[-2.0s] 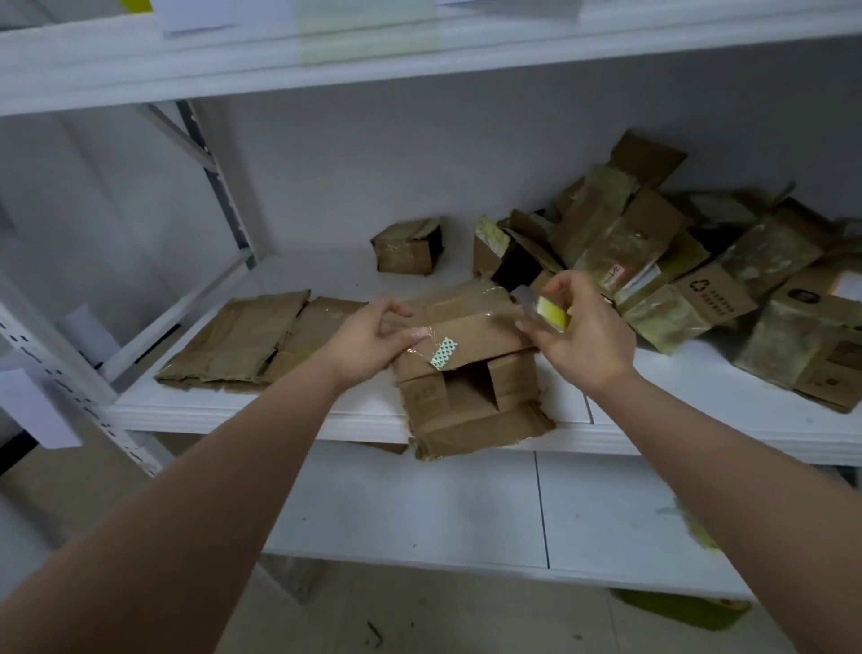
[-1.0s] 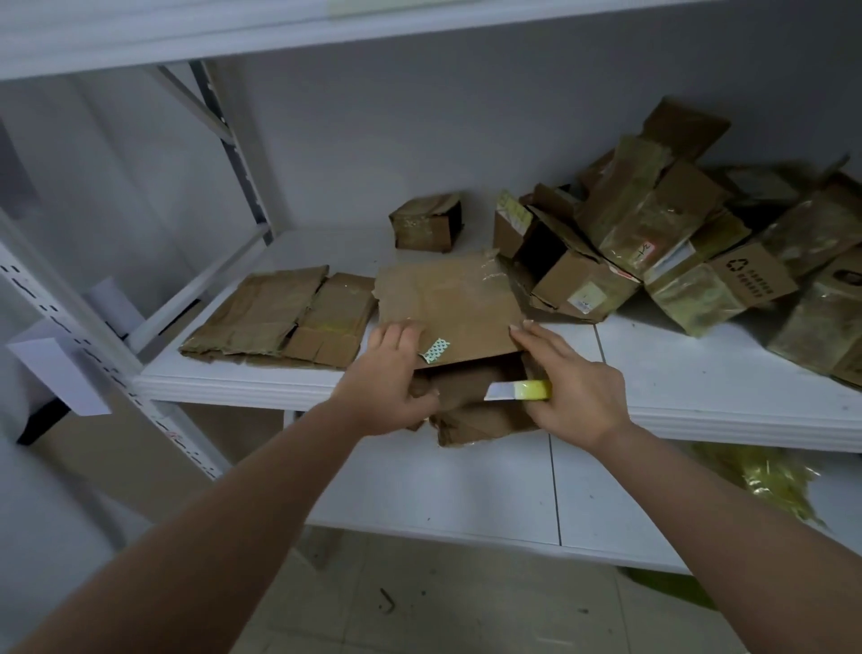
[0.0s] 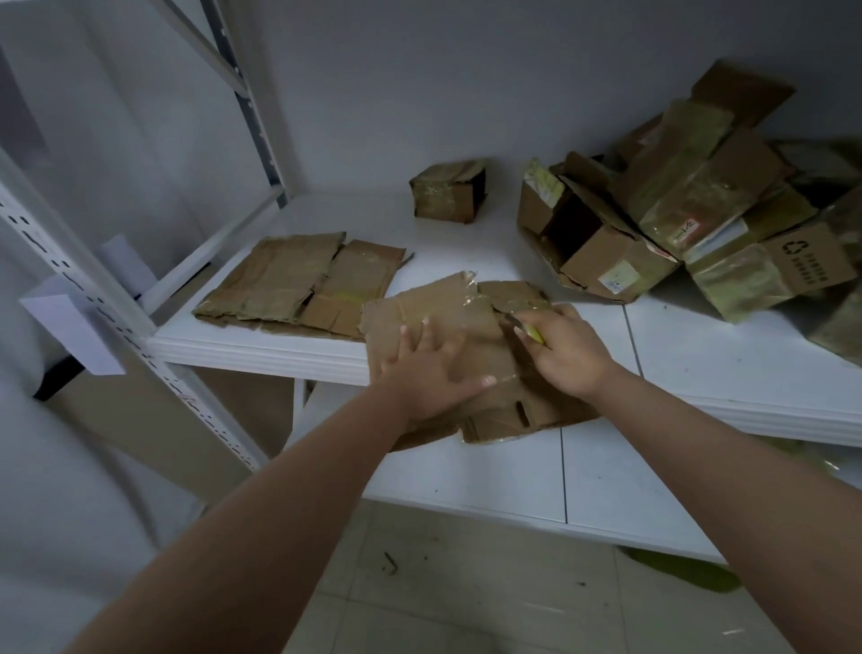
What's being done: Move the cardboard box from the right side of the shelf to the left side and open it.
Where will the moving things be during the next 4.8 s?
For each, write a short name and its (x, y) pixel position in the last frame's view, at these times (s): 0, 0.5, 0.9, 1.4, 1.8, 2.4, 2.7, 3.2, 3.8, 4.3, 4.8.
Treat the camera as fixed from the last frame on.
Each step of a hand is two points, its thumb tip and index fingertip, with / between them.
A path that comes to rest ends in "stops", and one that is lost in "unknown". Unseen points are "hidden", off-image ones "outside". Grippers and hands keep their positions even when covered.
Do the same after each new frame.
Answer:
yellow utility knife: (531, 332) (506, 368) (508, 366) (554, 325) (548, 337) (449, 268) (376, 229) (342, 281) (374, 250) (516, 265) (689, 287)
cardboard box with green patterned sticker: (471, 361) (496, 365) (497, 367) (501, 361) (482, 363) (389, 285) (321, 251) (320, 288) (320, 292) (297, 282) (297, 282)
taped cardboard box with red stickers: (603, 245) (603, 245) (603, 245) (603, 245) (603, 245) (603, 245) (603, 245) (603, 245) (603, 245) (603, 245) (621, 245)
left hand: (490, 378)/(461, 325) (503, 370)/(486, 322) (504, 367)/(487, 322) (483, 341)/(443, 298) (447, 365)/(395, 344) (340, 273)/(299, 238) (261, 226)/(230, 205) (291, 268)/(289, 239) (304, 293)/(299, 262) (458, 258)/(463, 225) (605, 248)/(590, 226)
right hand: (520, 328)/(501, 318) (503, 363)/(504, 315) (500, 362)/(504, 317) (548, 325)/(543, 305) (551, 349)/(579, 332) (442, 276)/(469, 264) (367, 232)/(387, 220) (341, 282)/(345, 256) (363, 254)/(359, 266) (507, 276)/(490, 270) (676, 308)/(658, 297)

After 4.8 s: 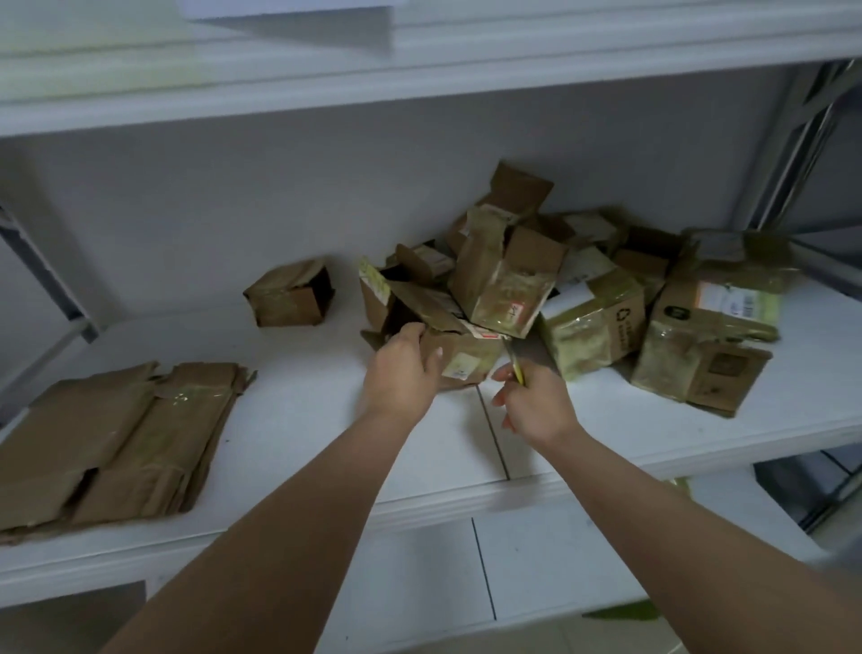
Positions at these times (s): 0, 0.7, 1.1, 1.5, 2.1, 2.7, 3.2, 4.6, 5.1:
yellow utility knife: (516, 368) (451, 391) (452, 377) (434, 395) (422, 397) (390, 438) (392, 470) (392, 463) (394, 462)
shallow cardboard box with 060 label: (505, 274) (341, 391) (334, 385) (335, 398) (338, 397) (336, 400) (338, 398) (318, 415) (315, 415)
taped cardboard box with red stickers: (447, 340) (475, 325) stops
left hand: (435, 343)/(419, 323) (283, 400)/(257, 375) (396, 397)/(360, 360) (352, 436)/(343, 383) (365, 436)/(355, 386) (355, 418)/(360, 386) (362, 419)/(363, 386) (378, 412)/(343, 399) (385, 414)/(345, 402)
right hand: (511, 391)/(493, 384) (441, 403)/(456, 402) (444, 382)/(447, 385) (433, 405)/(439, 423) (422, 413)/(420, 419) (395, 457)/(398, 464) (395, 477)/(401, 503) (420, 546)/(415, 494) (411, 490)/(409, 469)

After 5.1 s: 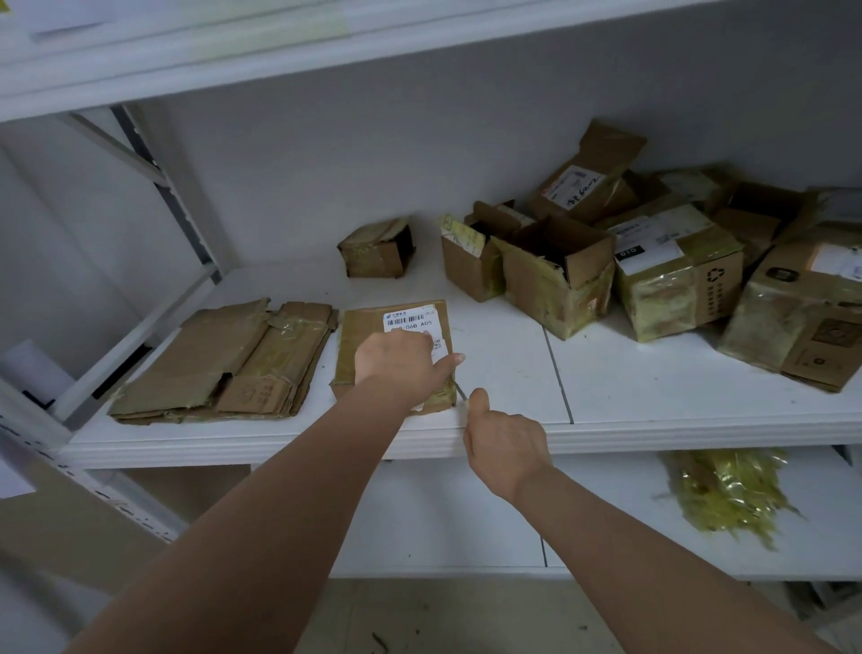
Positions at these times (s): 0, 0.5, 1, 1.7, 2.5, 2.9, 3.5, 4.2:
yellow utility knife: (463, 395) (458, 407) (448, 436) (517, 409) (478, 417) (474, 446) (483, 449) (438, 464)
shallow cardboard box with 060 label: (395, 353) (401, 354) (399, 366) (413, 366) (418, 357) (416, 357) (427, 365) (429, 365)
left hand: (459, 350)/(423, 339) (455, 361)/(424, 362) (448, 381)/(421, 376) (393, 397)/(411, 383) (420, 385)/(449, 347) (421, 386)/(449, 347) (414, 400)/(420, 340) (408, 391)/(418, 346)
right hand: (478, 420)/(476, 403) (465, 461)/(472, 434) (441, 458)/(453, 445) (515, 424)/(522, 426) (481, 418)/(487, 429) (478, 446)/(484, 445) (487, 448)/(490, 431) (441, 481)/(444, 452)

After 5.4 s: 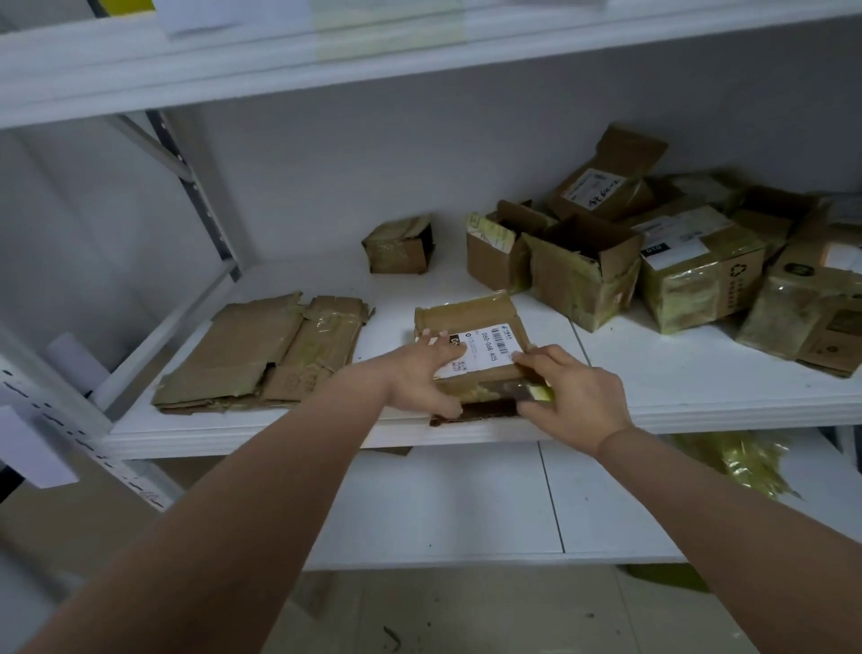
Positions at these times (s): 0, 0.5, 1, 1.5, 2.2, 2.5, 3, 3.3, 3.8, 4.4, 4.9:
yellow utility knife: (532, 392) (522, 372) (514, 378) (506, 391) (513, 386) (496, 349) (468, 406) (470, 406) (488, 374) (516, 363) (435, 327)
shallow cardboard box with 060 label: (475, 355) (472, 349) (471, 351) (461, 363) (453, 392) (463, 381) (456, 408) (456, 407) (457, 404) (454, 387) (399, 333)
left hand: (456, 406)/(461, 343) (481, 365)/(463, 335) (461, 379)/(455, 341) (457, 395)/(440, 343) (421, 388)/(389, 422) (446, 374)/(425, 333) (451, 408)/(442, 366) (450, 404)/(436, 360) (451, 397)/(422, 348) (441, 378)/(389, 361) (370, 327)/(313, 281)
right hand: (512, 393)/(514, 346) (516, 371)/(525, 330) (491, 378)/(522, 344) (498, 397)/(507, 332) (495, 392)/(483, 379) (495, 348)/(489, 326) (460, 395)/(466, 360) (462, 394)/(473, 373) (473, 365)/(474, 341) (513, 363)/(526, 354) (439, 335)/(447, 308)

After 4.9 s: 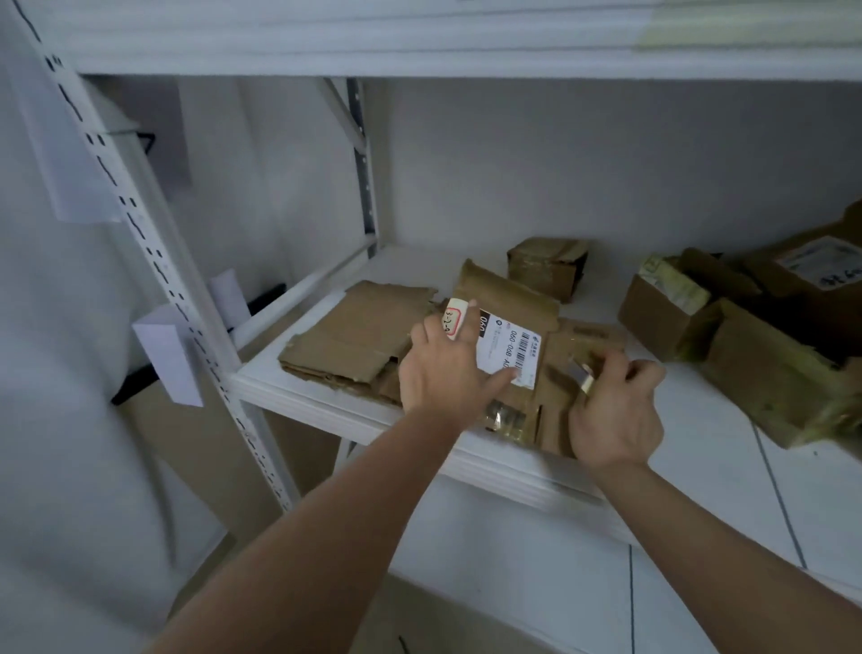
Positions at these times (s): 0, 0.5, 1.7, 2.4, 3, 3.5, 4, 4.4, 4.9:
yellow utility knife: (585, 380) (426, 311) (422, 359) (477, 345) (738, 417) outside outside (779, 419) (740, 398)
shallow cardboard box with 060 label: (525, 364) (394, 298) (397, 360) (386, 335) (378, 328) stops
taped cardboard box with red stickers: (778, 371) (778, 371) (778, 371) (778, 371) (778, 371) (759, 357) (671, 371) (601, 382) (593, 379)
left hand: (514, 360)/(467, 291) (371, 292)/(340, 243) (380, 346)/(387, 314) (424, 335)/(434, 290) (618, 400)/(642, 360) (856, 395)/(857, 332) (670, 390)/(665, 385) (680, 359)/(643, 324) (696, 371)/(658, 327)
right hand: (588, 392)/(606, 363) (430, 325)/(437, 283) (415, 348)/(426, 320) (468, 338)/(479, 330) (733, 414)/(725, 432) outside (857, 433)/(855, 432) (789, 434)/(767, 435) (750, 404)/(736, 400)

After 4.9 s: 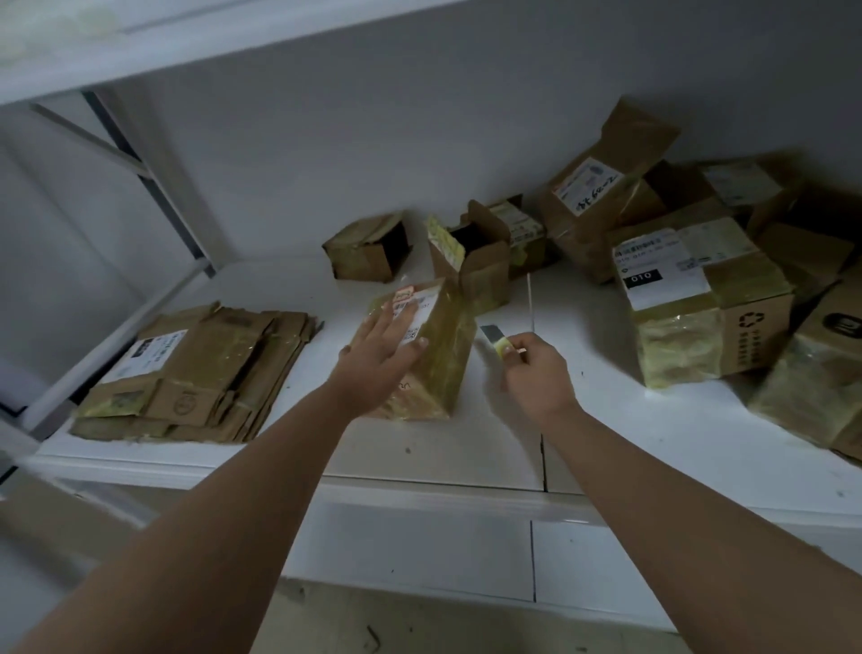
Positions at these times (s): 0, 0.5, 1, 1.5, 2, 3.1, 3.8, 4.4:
yellow utility knife: (501, 344) (489, 330) (490, 349) (482, 385) (472, 416) (465, 431) (462, 452) (484, 387)
taped cardboard box with red stickers: (422, 351) (419, 353) (424, 358) (430, 350) (439, 349) (437, 352) (439, 354) (413, 352)
left hand: (422, 337)/(413, 296) (431, 343)/(421, 301) (446, 344)/(440, 307) (449, 345)/(441, 308) (452, 349)/(444, 313) (461, 370)/(440, 322) (458, 382)/(441, 322) (394, 375)/(405, 333)
right hand: (508, 347)/(500, 346) (496, 332)/(487, 334) (503, 359)/(485, 368) (491, 386)/(478, 402) (482, 416)/(468, 437) (484, 460)/(482, 440) (467, 474)/(477, 456) (486, 390)/(491, 392)

